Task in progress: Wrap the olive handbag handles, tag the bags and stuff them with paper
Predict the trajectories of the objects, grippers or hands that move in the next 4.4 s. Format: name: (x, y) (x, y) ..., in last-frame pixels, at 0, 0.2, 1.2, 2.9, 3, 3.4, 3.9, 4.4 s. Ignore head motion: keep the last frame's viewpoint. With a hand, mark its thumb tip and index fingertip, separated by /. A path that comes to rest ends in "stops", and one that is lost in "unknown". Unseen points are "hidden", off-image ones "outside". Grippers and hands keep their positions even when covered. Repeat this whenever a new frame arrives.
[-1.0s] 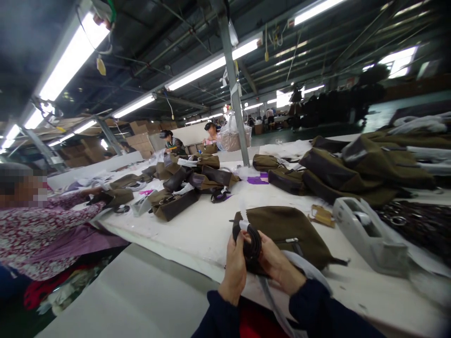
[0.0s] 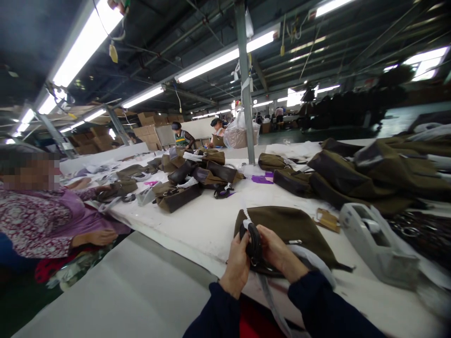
coiled dark leather strap: (252, 243) (250, 241) (252, 240) (258, 238) (258, 240) (262, 242) (260, 240) (258, 240)
left hand: (250, 231)/(254, 229) (249, 230)/(254, 229) (256, 237)/(256, 236) (256, 236)/(252, 227) (255, 235)/(250, 226) (257, 236)/(252, 222) (252, 237)/(253, 225) (253, 238)/(255, 227)
right hand: (253, 229)/(258, 238) (254, 233)/(260, 237) (250, 233)/(253, 237) (255, 232)/(254, 233) (257, 233)/(254, 235) (271, 228)/(268, 221) (260, 233)/(258, 235) (258, 236)/(256, 230)

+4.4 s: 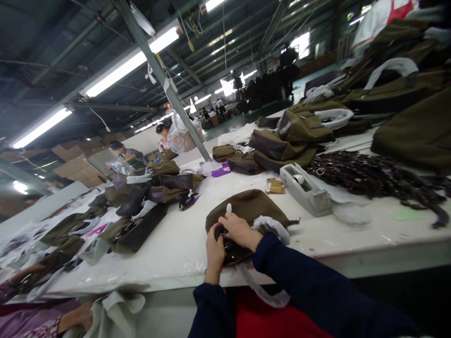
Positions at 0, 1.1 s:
left hand: (221, 235)/(220, 223) (233, 265)/(235, 253)

